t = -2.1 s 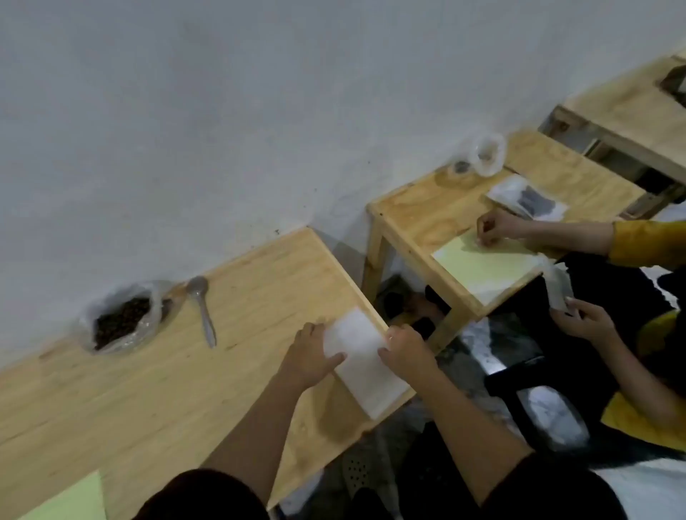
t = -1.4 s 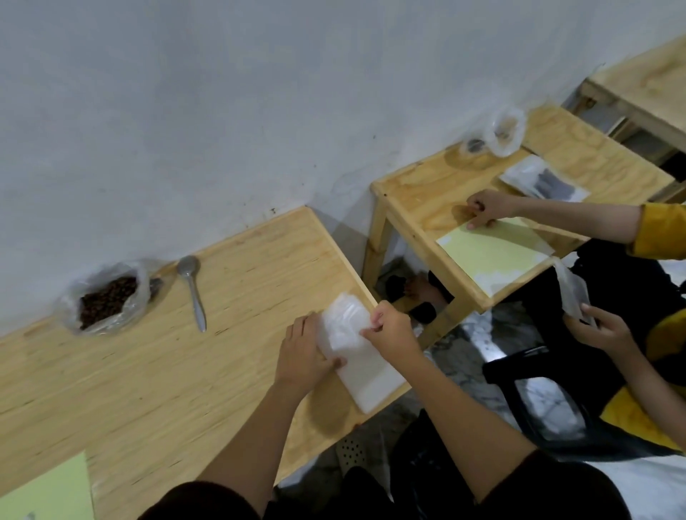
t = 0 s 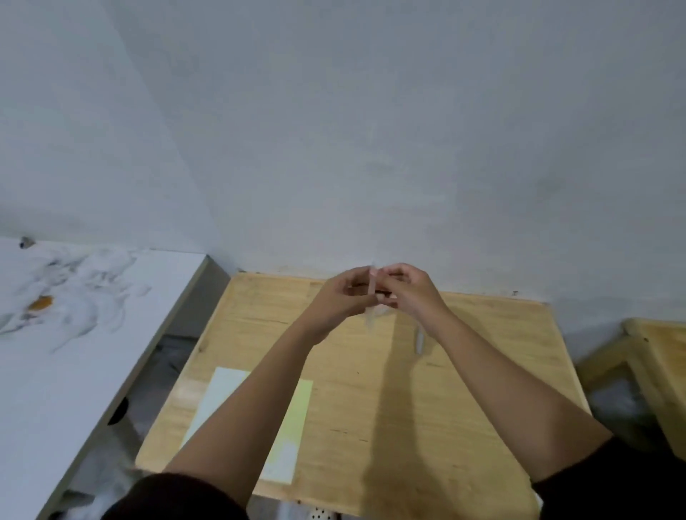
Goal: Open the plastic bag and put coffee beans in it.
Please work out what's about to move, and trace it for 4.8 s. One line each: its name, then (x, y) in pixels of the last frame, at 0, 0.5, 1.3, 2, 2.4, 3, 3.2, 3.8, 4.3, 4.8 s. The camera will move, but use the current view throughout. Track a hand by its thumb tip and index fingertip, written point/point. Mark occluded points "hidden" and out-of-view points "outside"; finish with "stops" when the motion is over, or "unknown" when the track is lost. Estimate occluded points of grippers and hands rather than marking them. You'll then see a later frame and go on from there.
translucent zip plastic bag: (372, 298) (339, 283) (335, 276) (351, 287) (343, 290) (354, 282) (359, 276) (360, 285) (346, 287) (332, 290)
left hand: (383, 298)/(386, 275) (348, 273)/(351, 250) (334, 258)/(343, 243) (329, 266)/(345, 261) (319, 264)/(334, 251) (365, 320)/(353, 226) (369, 306)/(359, 230) (379, 311)/(372, 258) (360, 310)/(352, 260) (348, 308)/(331, 264)
right hand: (371, 270)/(376, 276) (343, 250)/(341, 253) (342, 254)/(337, 256) (353, 259)/(364, 262) (365, 274)/(363, 278) (369, 254)/(362, 256) (380, 252)/(370, 256) (366, 289)/(362, 276) (350, 289)/(357, 285) (412, 330)/(429, 330)

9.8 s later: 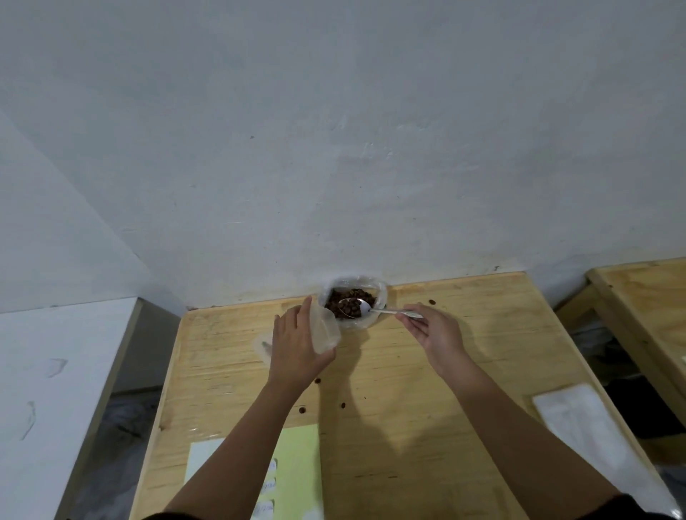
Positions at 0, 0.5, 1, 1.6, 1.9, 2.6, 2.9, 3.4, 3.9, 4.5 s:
translucent zip plastic bag: (320, 331) (348, 325) (300, 326) (317, 334) (354, 328) (346, 344) (341, 337) (351, 331) (354, 324) (365, 339)
metal spoon: (382, 311) (403, 303) (371, 310) (368, 315) stops
left hand: (336, 346)/(307, 297) (366, 342)/(339, 291) (329, 338)/(283, 292) (344, 351)/(299, 299) (383, 347)/(342, 293) (320, 299)/(319, 288) (320, 289)/(318, 275) (348, 297)/(344, 283) (335, 288)/(345, 277) (356, 300)/(355, 286)
right hand: (413, 308)/(405, 309) (443, 290)/(430, 294) (394, 311)/(386, 306) (417, 319)/(413, 314) (370, 335)/(361, 325) (370, 289)/(372, 278) (364, 286)/(371, 263) (359, 294)/(368, 288) (368, 288)/(369, 276) (372, 296)/(377, 284)

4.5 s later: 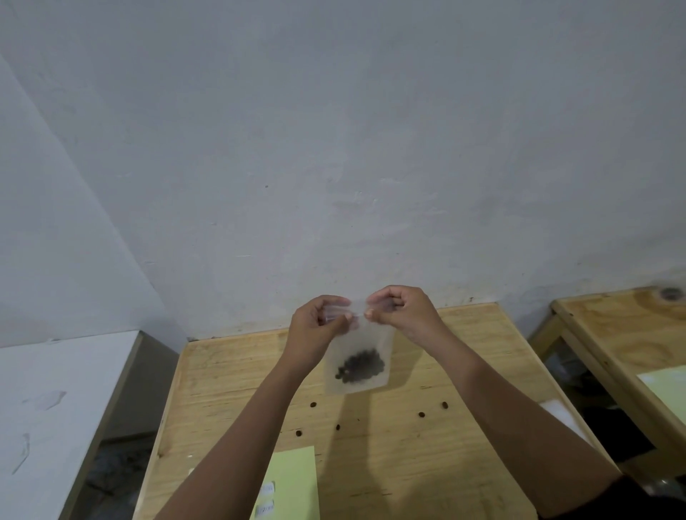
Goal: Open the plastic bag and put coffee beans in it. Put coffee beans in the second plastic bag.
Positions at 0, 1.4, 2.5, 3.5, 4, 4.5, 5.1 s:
translucent zip plastic bag: (358, 351) (397, 460) (399, 484) stops
translucent zip plastic bag: (563, 418) (563, 418) (654, 444) (673, 419) (634, 365) (530, 322) (508, 331)
left hand: (350, 317)/(350, 305) (383, 441)/(358, 403) (494, 420)/(471, 385) (572, 464)/(527, 398) (503, 368)/(501, 351) (437, 342)/(431, 312) (432, 337)/(409, 304)
right hand: (363, 313)/(367, 303) (406, 434)/(413, 405) (529, 414)/(528, 405) (589, 426)/(593, 428) (528, 367)/(521, 364) (428, 326)/(428, 323) (411, 314)/(410, 314)

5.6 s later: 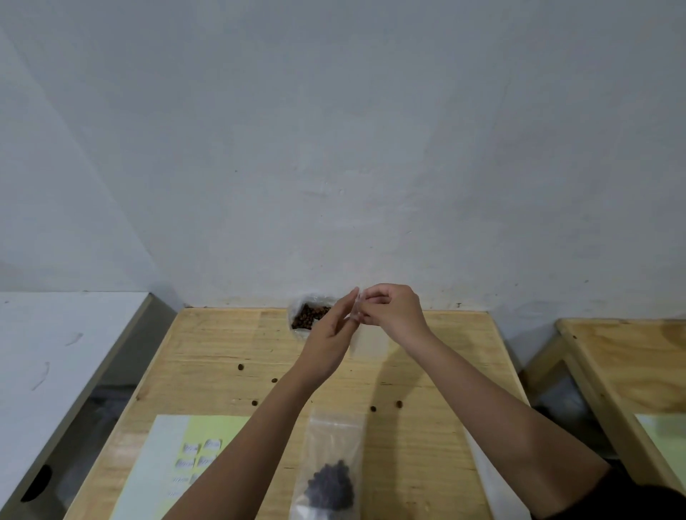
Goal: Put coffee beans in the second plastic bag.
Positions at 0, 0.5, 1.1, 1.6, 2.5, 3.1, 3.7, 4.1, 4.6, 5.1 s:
translucent zip plastic bag: (367, 332) (368, 331) (361, 334) (370, 325) (330, 326) (246, 337) (243, 330) (254, 327) (293, 329) (251, 327)
metal spoon: hidden hidden hidden hidden hidden (329, 338) (343, 311) (340, 324) (339, 317) (333, 319)
left hand: (355, 316)/(358, 288) (354, 313)/(359, 295) (345, 322)/(353, 300) (393, 357)/(359, 275) (356, 350)/(329, 295) (271, 346)/(246, 302) (267, 337)/(248, 297) (274, 339)/(261, 298) (308, 345)/(297, 304) (270, 343)/(252, 300)
right hand: (357, 305)/(357, 304) (365, 308)/(365, 311) (375, 321)/(361, 314) (380, 304)/(369, 306) (341, 322)/(341, 323) (316, 341)/(327, 334) (342, 295)/(337, 298) (351, 315)/(347, 316) (361, 297)/(348, 299) (340, 305)/(333, 309)

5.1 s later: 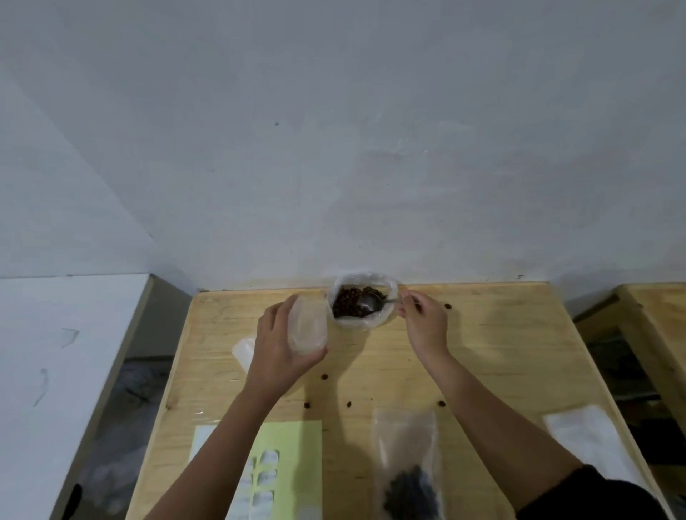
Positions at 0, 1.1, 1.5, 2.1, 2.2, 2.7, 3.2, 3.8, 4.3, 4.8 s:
translucent zip plastic bag: (303, 329) (358, 334) (316, 329) (298, 340) (301, 340) (351, 335) (311, 339) (292, 351) (347, 345) (362, 358)
metal spoon: (384, 302) (413, 318) (390, 303) (372, 312) (374, 312) (403, 326) (387, 308) (369, 325) hidden hidden
left hand: (331, 349)/(298, 294) (382, 353)/(361, 296) (341, 348)/(310, 292) (319, 363)/(296, 303) (321, 360)/(298, 302) (373, 355)/(352, 301) (337, 355)/(304, 299) (322, 356)/(284, 301) (378, 365)/(348, 304) (335, 319)/(332, 303)
right hand: (404, 293)/(394, 297) (460, 311)/(448, 312) (413, 298)/(405, 299) (395, 315)/(388, 313) (404, 314)/(396, 313) (442, 313)/(430, 315) (420, 308)/(409, 304) (407, 334)/(401, 325) (361, 350)/(353, 356) (381, 304)/(374, 302)

